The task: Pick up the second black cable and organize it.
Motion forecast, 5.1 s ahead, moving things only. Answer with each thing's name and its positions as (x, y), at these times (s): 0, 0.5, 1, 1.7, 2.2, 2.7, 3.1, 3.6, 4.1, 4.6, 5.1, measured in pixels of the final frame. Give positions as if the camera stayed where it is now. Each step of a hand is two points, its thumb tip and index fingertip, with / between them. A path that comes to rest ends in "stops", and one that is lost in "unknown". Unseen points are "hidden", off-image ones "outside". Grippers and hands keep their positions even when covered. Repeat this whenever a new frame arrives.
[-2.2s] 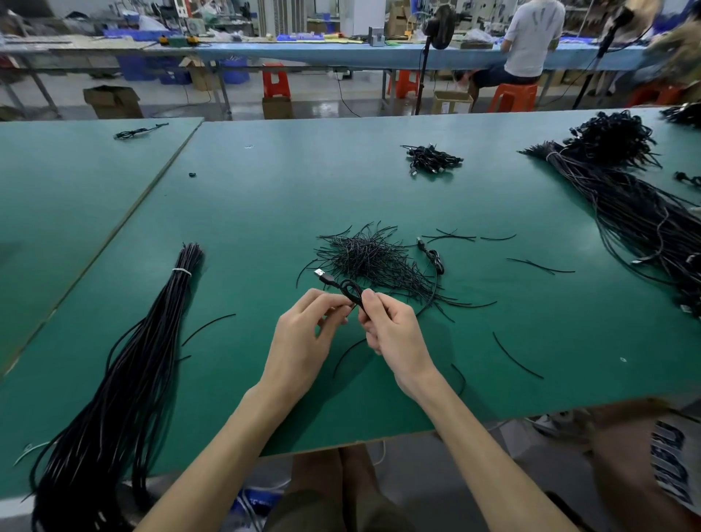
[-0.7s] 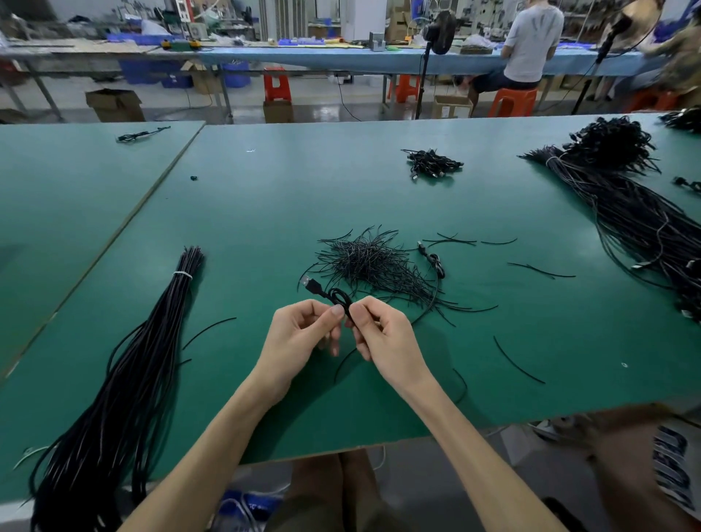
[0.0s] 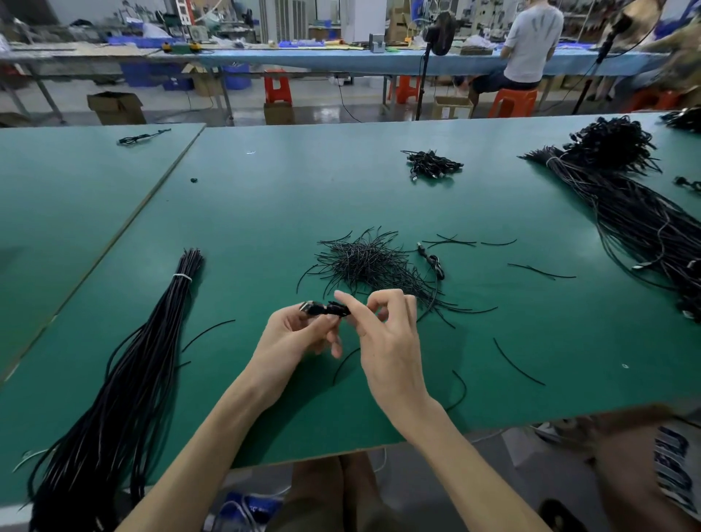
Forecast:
coiled black USB cable: (334, 309) (343, 321) (340, 312) (347, 320) (342, 316) (335, 321) (331, 328) (334, 314) (339, 313) (344, 326) (344, 314)
left hand: (337, 316)/(334, 333) (335, 315)/(333, 324) (333, 308)/(328, 329) (339, 315)/(333, 335) (337, 317)/(331, 332) (334, 329)/(329, 337) (325, 322)/(319, 336) (326, 308)/(327, 320) (329, 311)/(327, 319) (340, 321)/(338, 333) (338, 313)/(331, 335)
right hand: (361, 315)/(348, 288) (347, 309)/(345, 306) (344, 322)/(346, 304) (351, 311)/(346, 309) (345, 325)/(343, 303) (352, 319)/(347, 314) (354, 325)/(336, 316) (327, 335)/(342, 311) (336, 322)/(340, 325) (359, 324)/(350, 310) (340, 329)/(344, 286)

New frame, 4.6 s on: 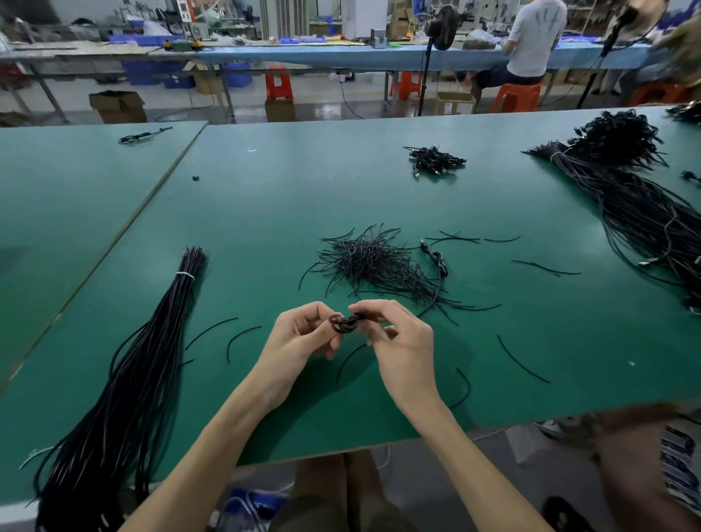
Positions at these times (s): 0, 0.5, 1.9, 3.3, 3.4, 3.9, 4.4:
coiled black USB cable: (346, 324) (346, 312) (332, 318) (345, 318) stops
left hand: (342, 319)/(340, 331) (340, 311)/(333, 333) (326, 308)/(326, 319) (334, 315)/(343, 313) (335, 316)/(344, 310) (334, 316)/(340, 318) (337, 315)/(349, 312)
right hand: (362, 321)/(352, 308) (342, 327)/(346, 283) (328, 321)/(336, 317) (354, 322)/(348, 319) (354, 321)/(347, 321) (341, 325)/(333, 327) (349, 318)/(336, 336)

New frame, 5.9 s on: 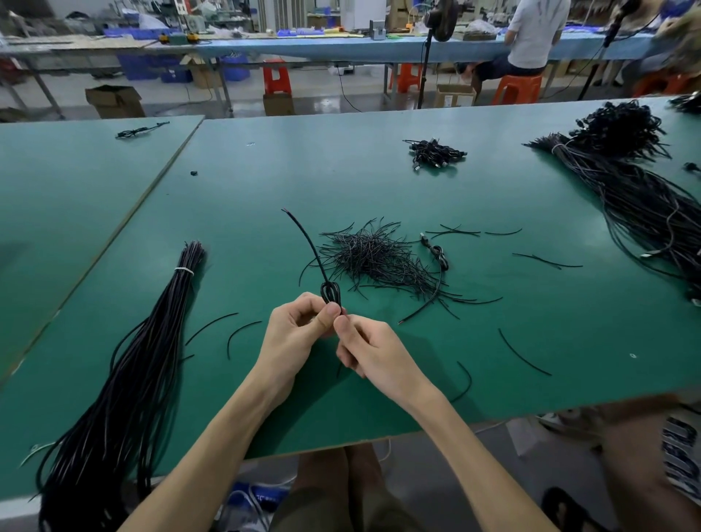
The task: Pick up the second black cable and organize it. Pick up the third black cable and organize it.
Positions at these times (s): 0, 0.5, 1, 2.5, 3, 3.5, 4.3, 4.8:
coiled black USB cable: (337, 308) (354, 301) (355, 322) (438, 256) stops
tied bundle of long black cables: (135, 377) (135, 377) (135, 377) (135, 377) (135, 377) (127, 385) (134, 385) (166, 389)
left hand: (338, 306)/(336, 322) (331, 297)/(331, 300) (331, 322)/(345, 304) (434, 244)/(430, 250) (341, 255)/(351, 249) (188, 309)/(177, 289) (192, 288)/(183, 298) (246, 287)/(225, 308)
right hand: (336, 314)/(338, 352) (351, 307)/(343, 327) (339, 322)/(337, 331) (359, 323)/(355, 331) (353, 317)/(345, 318) (355, 321)/(347, 324) stops

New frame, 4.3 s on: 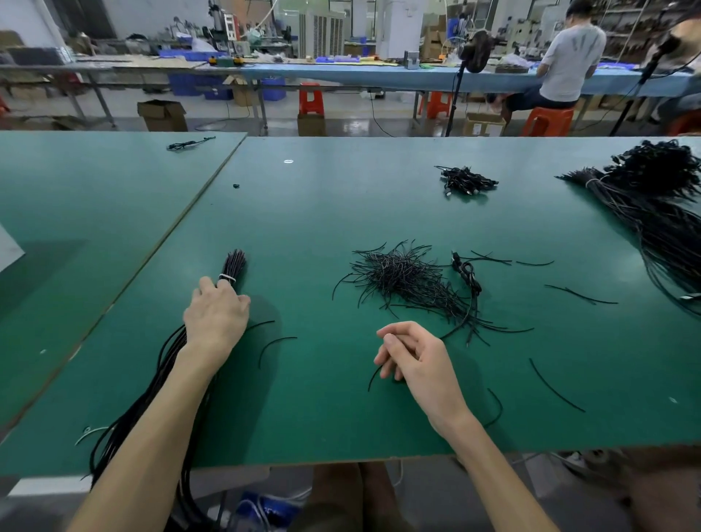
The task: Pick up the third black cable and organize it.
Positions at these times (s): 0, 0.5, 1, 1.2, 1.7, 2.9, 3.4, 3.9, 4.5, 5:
black USB cable: hidden hidden (296, 309) (343, 337) (317, 355) (345, 358) (378, 339) (419, 317) (450, 328) (440, 329)
tied bundle of long black cables: (177, 378) (210, 384) (213, 385) (247, 382) stops
left hand: (232, 292)/(223, 301) (285, 295)/(264, 313) (306, 309)/(290, 330) (346, 327)/(327, 343) (317, 356)/(298, 384) (345, 355)/(324, 384) (376, 338)/(366, 367) (374, 346)/(368, 366) (338, 335)/(338, 351) (313, 268)/(331, 263)
right hand: (389, 339)/(381, 340) (387, 338)/(379, 339) (362, 347)/(355, 353) (350, 337)/(339, 349) (405, 320)/(393, 327) (440, 313)/(425, 320) (390, 325)/(379, 339) (396, 315)/(388, 319) (454, 316)/(432, 333) (447, 316)/(428, 334)

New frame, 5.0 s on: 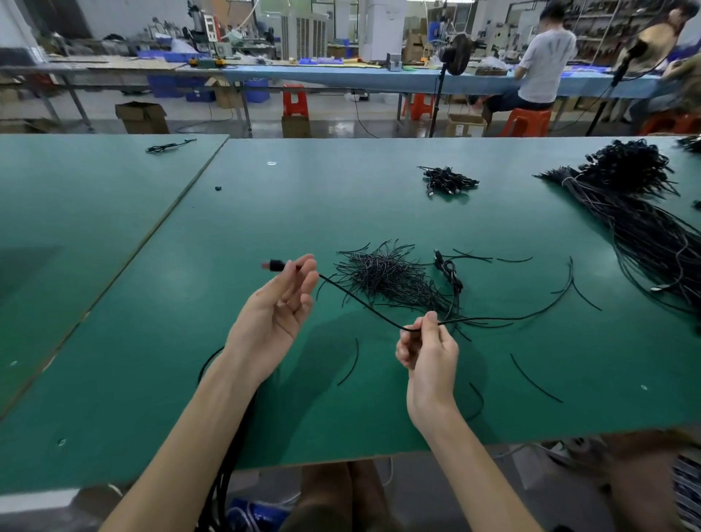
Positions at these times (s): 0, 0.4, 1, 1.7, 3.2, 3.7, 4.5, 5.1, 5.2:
black USB cable: (422, 327) (411, 317) (413, 324) (422, 321) (412, 322) (393, 328) (369, 334) (358, 322) (356, 319)
left hand: (294, 269)/(312, 264) (293, 269)/(302, 285) (267, 270)/(299, 263) (293, 272)/(300, 279) (359, 319)/(371, 305) (341, 297)/(370, 297) (318, 289)/(320, 298) (339, 323)/(354, 307) (344, 316)/(355, 300)
right hand: (429, 313)/(410, 332) (383, 318)/(373, 344) (399, 320)/(383, 322) (401, 316)/(384, 330) (381, 321)/(362, 321) (363, 329)/(346, 314) (395, 318)/(380, 327) (376, 319)/(359, 312) (371, 326)/(357, 312)

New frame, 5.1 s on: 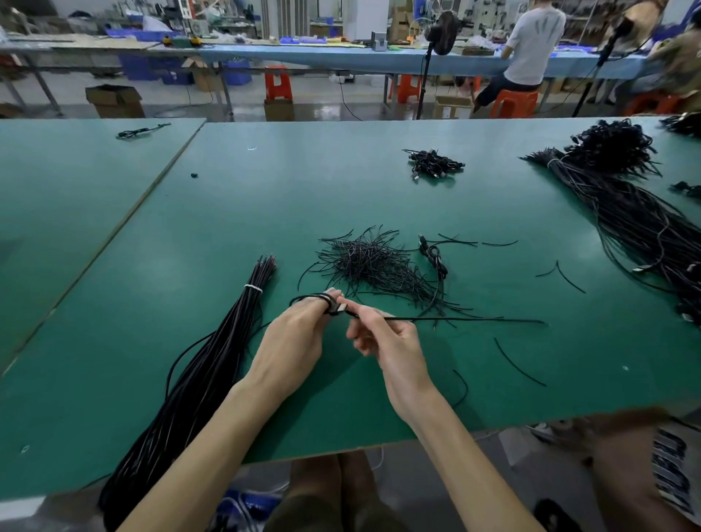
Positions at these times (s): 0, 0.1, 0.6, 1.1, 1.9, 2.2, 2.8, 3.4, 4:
black USB cable: (342, 312) (339, 308) (314, 313) (341, 315) (336, 316) (326, 314) (322, 308) (317, 313) (330, 310)
left hand: (322, 313)/(337, 297) (327, 305)/(338, 289) (293, 281)/(298, 275) (335, 322)/(339, 341) (337, 305)/(359, 308) (318, 294)/(343, 292) (321, 298)/(334, 297) (311, 291)/(332, 288) (328, 306)/(337, 325)
right hand: (360, 308)/(341, 301) (354, 316)/(339, 302) (348, 319)/(331, 320) (387, 296)/(353, 310) (350, 316)/(344, 320) (344, 320)/(337, 322) (364, 304)/(354, 320) (331, 323)/(330, 321) (320, 343)/(330, 297)

